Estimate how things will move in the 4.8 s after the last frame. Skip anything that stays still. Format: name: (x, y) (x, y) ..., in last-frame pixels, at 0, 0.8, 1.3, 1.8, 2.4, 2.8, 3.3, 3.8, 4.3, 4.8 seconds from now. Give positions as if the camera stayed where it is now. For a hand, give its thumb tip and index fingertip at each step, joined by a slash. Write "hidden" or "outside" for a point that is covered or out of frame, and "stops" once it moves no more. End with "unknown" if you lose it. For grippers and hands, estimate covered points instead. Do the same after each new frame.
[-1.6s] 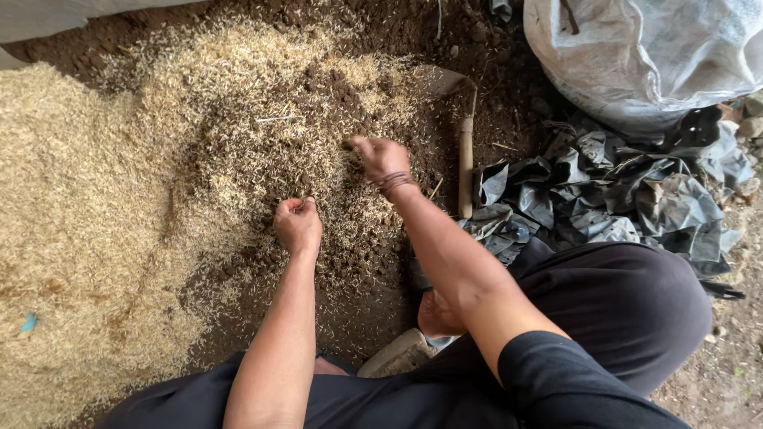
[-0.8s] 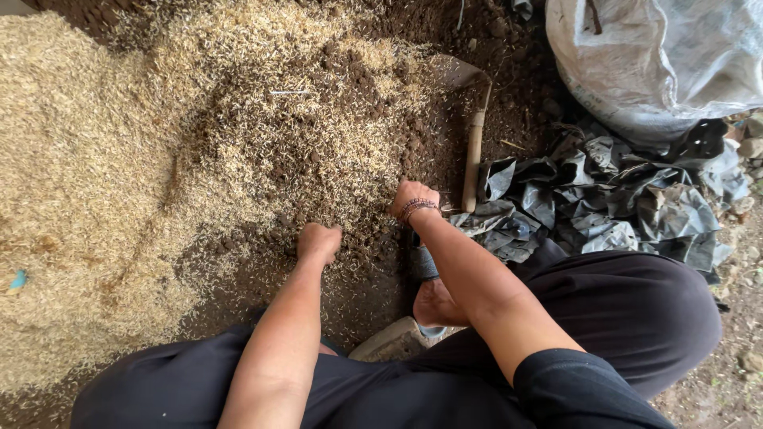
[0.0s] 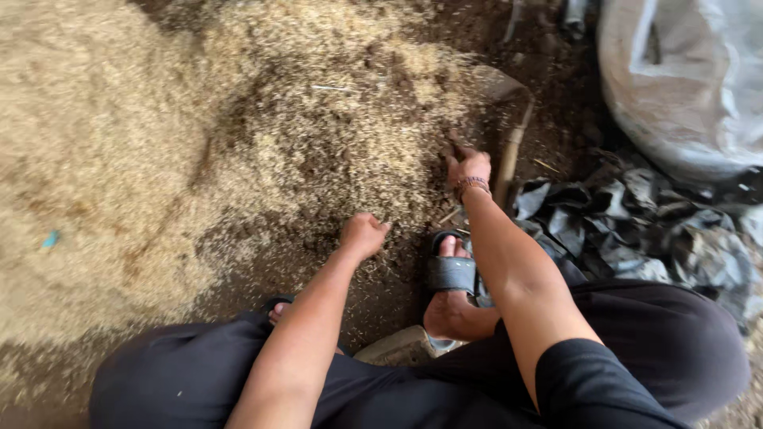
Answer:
soil and rice husk mix: (352, 131) (352, 131) (340, 157) (302, 132) (310, 138) (322, 134) (304, 141) (288, 126) (344, 126) (346, 139)
left hand: (388, 227)/(376, 232) (318, 199)/(296, 209) (309, 171)/(291, 201) (259, 111)/(249, 127) (221, 137)/(193, 152) (306, 121)/(271, 111) (170, 121)/(154, 139) (165, 68)/(149, 89) (317, 69)/(324, 71) (287, 163)/(273, 205)
right hand: (452, 155)/(457, 147) (448, 119)/(466, 116) (342, 182)/(393, 170) (313, 100)/(338, 94) (360, 121)/(359, 107) (371, 142)/(400, 128) (284, 47)/(305, 20) (230, 64)/(241, 37) (398, 90)/(409, 62) (395, 146)/(419, 136)

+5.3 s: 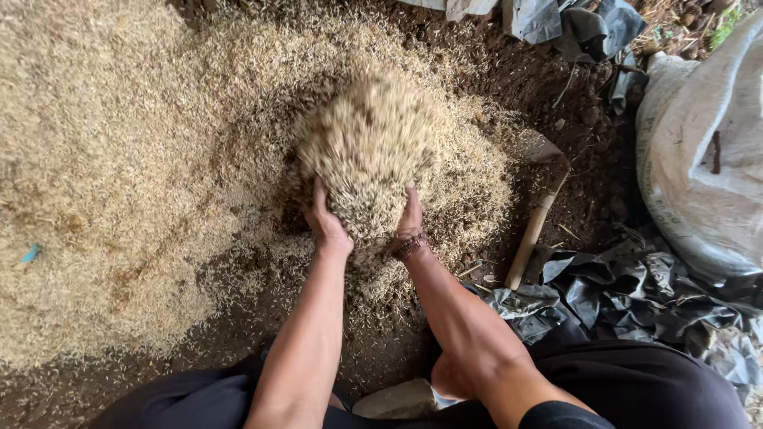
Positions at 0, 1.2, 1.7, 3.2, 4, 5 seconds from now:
soil and rice husk mix: (370, 161) (351, 170) (354, 157) (363, 153) stops
left hand: (315, 180)/(312, 193) (306, 210)/(321, 214) (300, 192)/(271, 203) (391, 377)/(391, 367) (386, 354)/(369, 342) (331, 277)/(313, 270)
right hand: (410, 183)/(413, 188) (372, 203)/(383, 183) (422, 137)/(454, 124) (410, 282)/(404, 268) (432, 227)/(422, 207) (373, 228)/(372, 219)

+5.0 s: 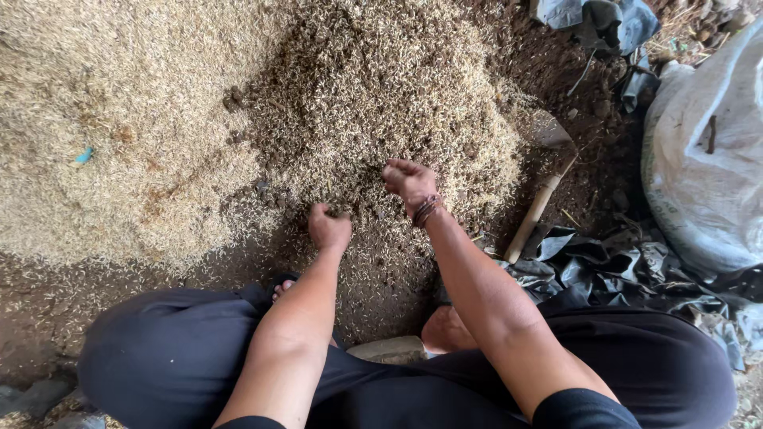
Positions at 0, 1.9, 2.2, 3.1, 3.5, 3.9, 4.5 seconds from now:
left hand: (344, 217)/(329, 209) (376, 182)/(353, 172) (364, 176)/(315, 190) (176, 118)/(164, 131) (242, 117)/(224, 120) (353, 46)/(341, 30) (347, 115)/(319, 104)
right hand: (390, 166)/(390, 161) (606, 111)/(599, 113) (464, 161)/(482, 164) (408, 111)/(448, 100) (406, 109)/(445, 96) (424, 114)/(450, 102) (402, 139)/(413, 117)

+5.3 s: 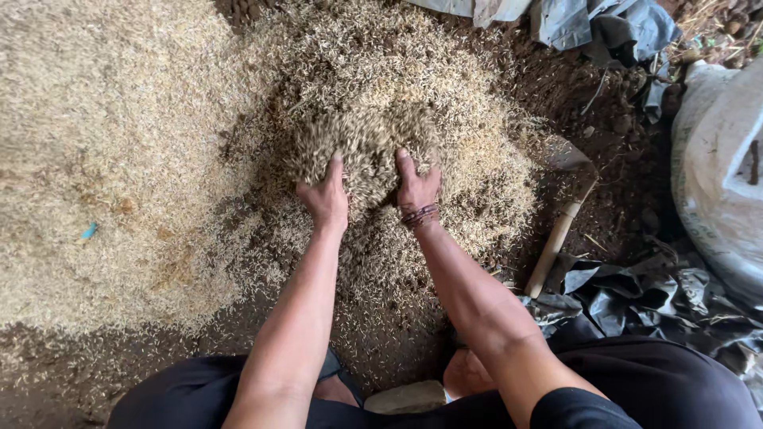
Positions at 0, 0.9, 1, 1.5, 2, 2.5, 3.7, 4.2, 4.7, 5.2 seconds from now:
soil and rice husk mix: (376, 149) (380, 177) (386, 180) (389, 179) (385, 158) (374, 146) stops
black plastic polybag: hidden hidden hidden hidden hidden hidden (686, 303) outside hidden hidden
black plastic polybag: hidden hidden hidden hidden hidden hidden hidden outside outside (579, 235)
left hand: (336, 156)/(311, 172) (327, 231)/(307, 238) (326, 237)/(318, 248) (307, 250)/(277, 271) (370, 206)/(330, 201) (452, 233)/(441, 234) (471, 272)/(466, 253) (473, 269)/(472, 255) (554, 264)/(547, 241) (583, 289)/(564, 226)
right hand: (396, 149)/(435, 145) (436, 211)/(449, 201) (432, 227)/(441, 222) (393, 321)/(353, 323) (441, 210)/(436, 197) (606, 257)/(597, 248) (746, 306)/(735, 293) outside outside (628, 232)/(616, 235)

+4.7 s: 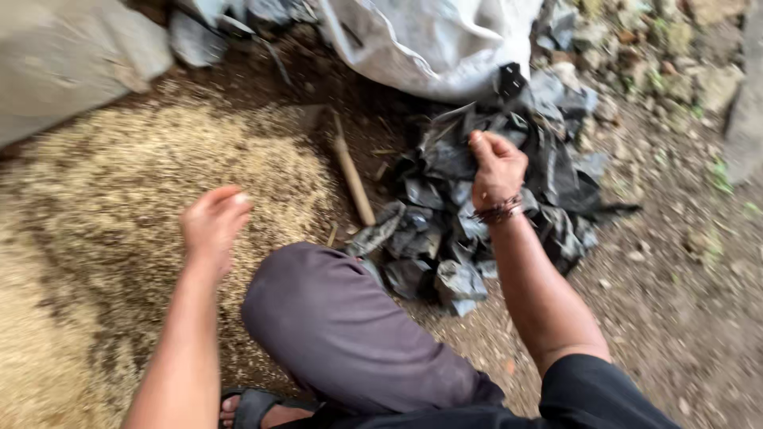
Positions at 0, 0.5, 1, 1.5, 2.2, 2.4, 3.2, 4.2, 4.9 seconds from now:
black plastic polybag: (451, 141) (247, 171) (341, 179) (557, 94) hidden hidden hidden hidden hidden
black plastic polybag: hidden hidden hidden (479, 206) (410, 144) (528, 100) hidden hidden hidden
black plastic polybag: hidden hidden hidden hidden hidden hidden (287, 174) (227, 198) (352, 197)
left hand: (244, 201)/(238, 190) (235, 204)/(206, 176) (240, 224)/(238, 221) (250, 223)/(248, 222) (258, 217)/(258, 216) (249, 221)/(249, 221) (228, 205)/(231, 187) (149, 245)/(157, 257) (262, 228)/(236, 206)
right hand: (475, 137)/(475, 136) (262, 145)/(259, 152) (360, 164)/(359, 168) (537, 126)/(540, 138) (447, 155)/(440, 151) (542, 125)/(527, 131) (249, 156)/(245, 153) (156, 235)/(139, 212) (346, 211)/(340, 196)

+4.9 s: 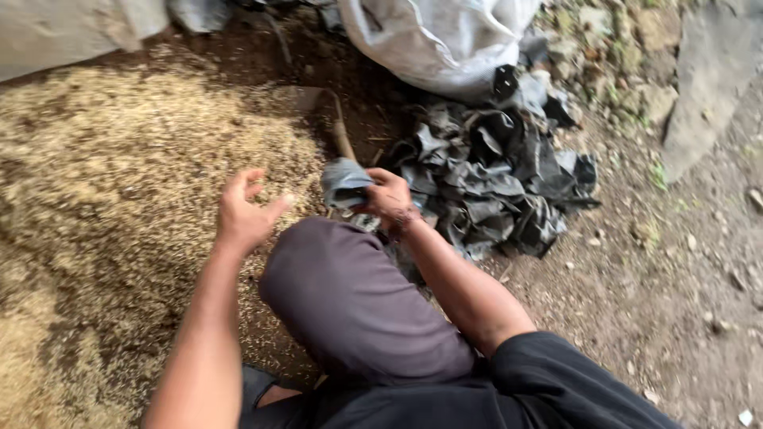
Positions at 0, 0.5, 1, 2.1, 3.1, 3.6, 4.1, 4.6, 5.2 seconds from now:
black plastic polybag: (346, 184) (580, 102) stops
black plastic polybag: hidden (518, 165) (514, 165) (180, 127) (122, 247) (303, 205) (508, 110) hidden hidden
black plastic polybag: hidden hidden hidden hidden hidden hidden (465, 172) (403, 152) (323, 188)
left hand: (290, 193)/(260, 170) (462, 165)/(448, 132) (457, 165)/(441, 137) (189, 168)/(170, 155) (147, 257)/(150, 253) (268, 209)/(269, 209) (339, 198)/(338, 196) (354, 191)/(350, 189) (290, 191)/(302, 195)
right hand: (364, 185)/(357, 171) (515, 158)/(551, 132) (523, 163)/(531, 151) (192, 120)/(175, 77) (153, 237)/(171, 240) (325, 188)/(323, 193) (453, 177)/(479, 161) (435, 159)/(429, 172) (365, 178)/(355, 193)

